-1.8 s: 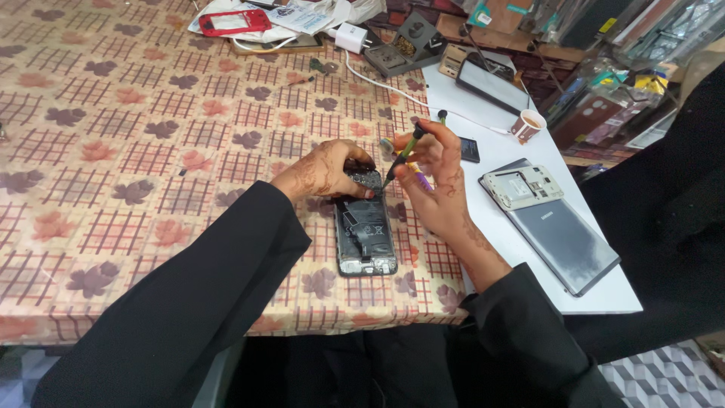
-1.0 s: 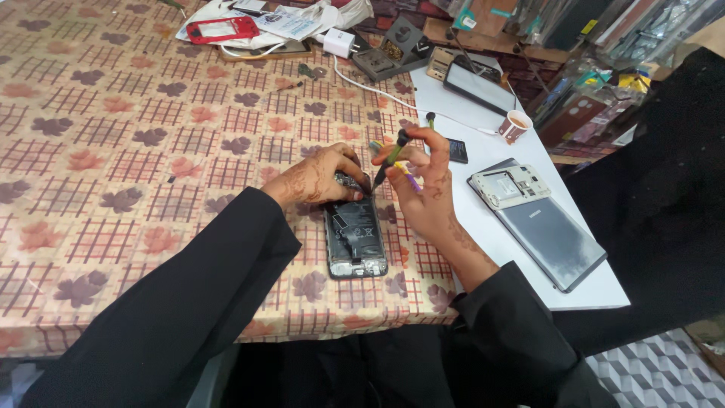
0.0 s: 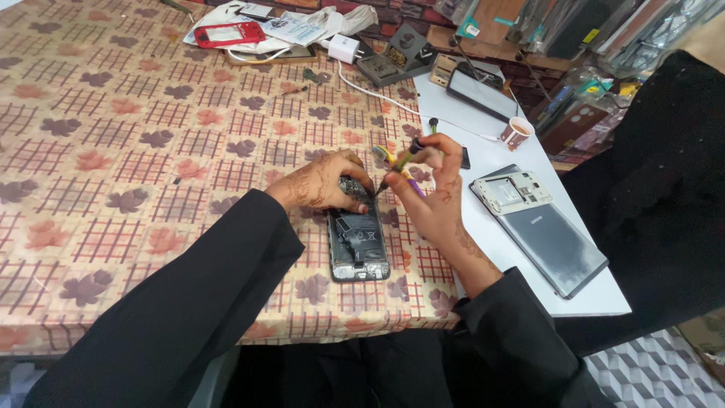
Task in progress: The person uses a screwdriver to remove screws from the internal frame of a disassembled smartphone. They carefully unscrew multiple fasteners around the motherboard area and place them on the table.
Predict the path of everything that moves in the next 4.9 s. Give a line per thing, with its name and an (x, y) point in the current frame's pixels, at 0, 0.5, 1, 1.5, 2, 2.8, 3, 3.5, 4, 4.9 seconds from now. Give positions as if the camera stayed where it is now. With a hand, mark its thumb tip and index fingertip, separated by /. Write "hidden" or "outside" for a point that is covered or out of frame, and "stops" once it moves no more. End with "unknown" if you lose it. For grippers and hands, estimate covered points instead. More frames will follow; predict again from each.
left hand: (362, 216)/(371, 193) (362, 215)/(371, 184) (362, 215)/(368, 178) (361, 215)/(369, 178) (360, 215)/(371, 183) (358, 213)/(369, 183) (359, 213)/(369, 184) (360, 212)/(370, 180) (360, 213)/(367, 181) (359, 212)/(369, 192)

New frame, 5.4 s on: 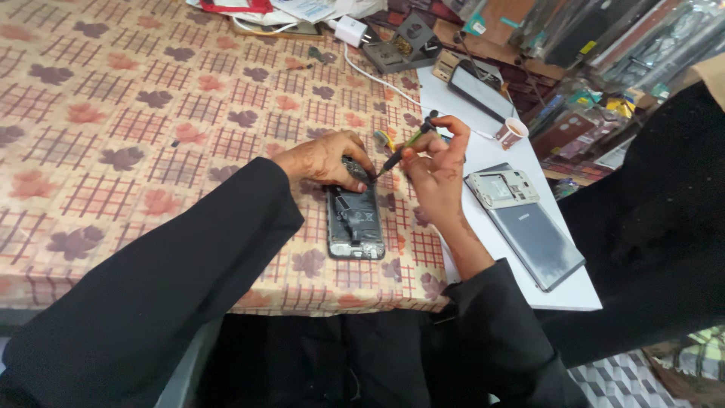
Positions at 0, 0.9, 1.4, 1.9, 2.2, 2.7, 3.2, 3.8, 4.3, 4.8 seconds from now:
green and black precision screwdriver: (408, 144) (410, 150) (415, 149) (421, 151) (422, 151) (410, 141) (416, 139) (403, 145) (399, 148) (396, 147)
left hand: (362, 193)/(372, 172) (362, 195)/(372, 170) (363, 195)/(371, 171) (344, 192)/(369, 155) (334, 199)/(364, 162) (351, 195)/(367, 154) (350, 189)/(370, 155) (343, 188)/(368, 162) (342, 180)/(367, 156) (341, 180)/(366, 157)
right hand: (406, 151)/(435, 120) (409, 147)/(443, 123) (408, 150)/(445, 128) (414, 148)/(455, 130) (413, 146)/(453, 131) (398, 159)/(431, 114) (401, 156)/(439, 114) (391, 165)/(419, 123) (389, 164)/(417, 124) (385, 164)/(414, 122)

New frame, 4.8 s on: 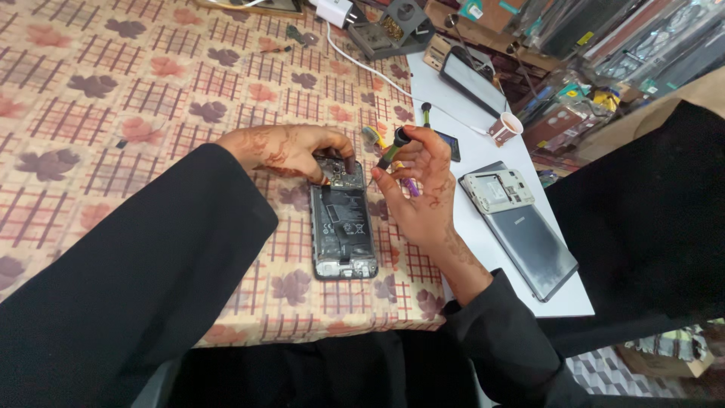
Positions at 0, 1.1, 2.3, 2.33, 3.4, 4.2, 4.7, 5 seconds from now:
green and black precision screwdriver: (390, 154) (404, 152) (419, 152) (418, 151) (409, 124) (398, 132) (394, 129) (377, 126)
left hand: (324, 186)/(353, 159) (330, 187)/(347, 165) (334, 190)/(347, 169) (334, 189)/(347, 168) (324, 190)/(352, 149) (322, 189)/(349, 151) (326, 185)/(347, 155) (338, 192)/(350, 157)
right hand: (376, 172)/(411, 127) (385, 170)/(430, 127) (395, 170)/(456, 130) (395, 169)/(456, 129) (392, 137)/(435, 90) (378, 144)/(420, 104) (376, 146)/(416, 100) (366, 144)/(391, 100)

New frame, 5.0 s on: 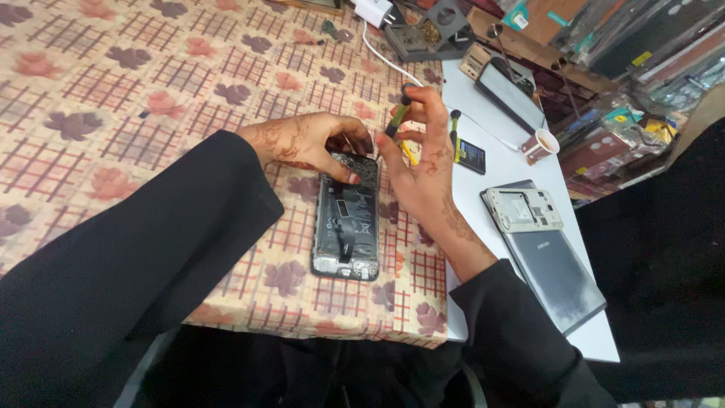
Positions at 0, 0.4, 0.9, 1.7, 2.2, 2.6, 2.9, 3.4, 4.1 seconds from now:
green and black precision screwdriver: (397, 119) (413, 122) (414, 125) (414, 127) (415, 128) (414, 129) (412, 129) (409, 129) (411, 123)
right hand: (384, 137)/(413, 92) (401, 135)/(446, 96) (404, 135)/(450, 99) (405, 136)/(451, 98) (405, 139)/(451, 100) (405, 138)/(449, 102) (403, 139)/(446, 102) (393, 134)/(443, 99) (401, 131)/(443, 90)

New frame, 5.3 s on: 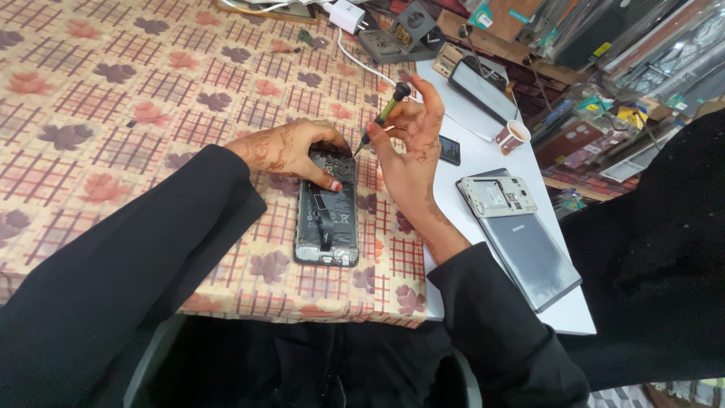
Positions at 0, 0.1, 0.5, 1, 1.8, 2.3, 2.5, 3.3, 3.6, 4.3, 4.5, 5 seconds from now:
green and black precision screwdriver: (384, 114) (383, 115) (382, 116) (385, 115) (386, 114) (396, 112) (395, 112) (390, 118) (395, 118) stops
small black motherboard cover: (333, 164) (333, 164) (333, 164) (333, 164) (340, 164) (346, 164) (345, 164) (343, 165) (344, 164) (342, 159) (340, 160) (339, 151)
left hand: (333, 191)/(347, 153) (333, 191)/(347, 153) (334, 191)/(351, 130) (338, 189)/(354, 140) (349, 187)/(349, 155) (351, 184)/(353, 159) (352, 184)/(352, 159) (350, 188)/(353, 156) (350, 187)/(354, 157) (349, 169)/(357, 152) (348, 172)/(355, 156) (342, 158)/(354, 149)
right hand: (369, 127)/(417, 78) (373, 127)/(421, 76) (374, 136)/(416, 81) (372, 137)/(412, 82) (369, 128)/(405, 83) (384, 123)/(425, 75) (381, 125)/(414, 80) (382, 132)/(413, 88) stops

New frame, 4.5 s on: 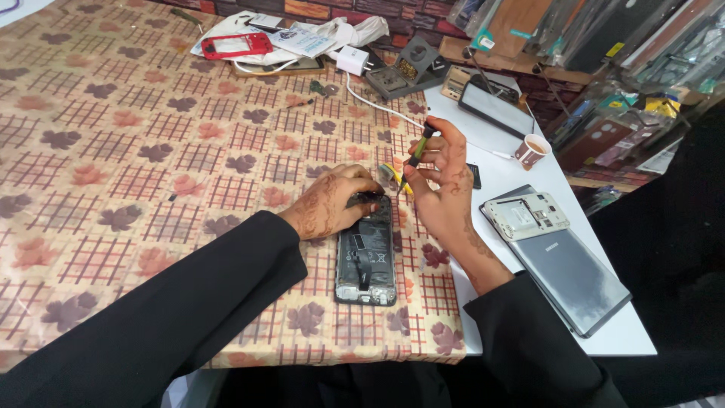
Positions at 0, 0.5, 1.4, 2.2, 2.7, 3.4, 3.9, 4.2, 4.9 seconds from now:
green and black precision screwdriver: (416, 156) (415, 152) (397, 159) (395, 160) (382, 163) (393, 159) stops
small black motherboard cover: (365, 199) (363, 191) (312, 168) (306, 170) (301, 168) (295, 153) (326, 170) (354, 196) (356, 196)
left hand: (374, 210)/(379, 193) (366, 199)/(376, 187) (319, 182)/(326, 169) (311, 186)/(319, 173) (301, 181)/(313, 171) (298, 165)/(314, 157) (341, 185)/(342, 175) (362, 209)/(367, 199) (363, 212)/(364, 199)
right hand: (406, 169)/(433, 121) (403, 169)/(433, 120) (386, 180)/(413, 127) (384, 179)/(409, 128) (379, 178)/(391, 135) (384, 176)/(410, 127) (393, 171)/(413, 123) (394, 173)/(420, 126) (393, 177)/(416, 129)

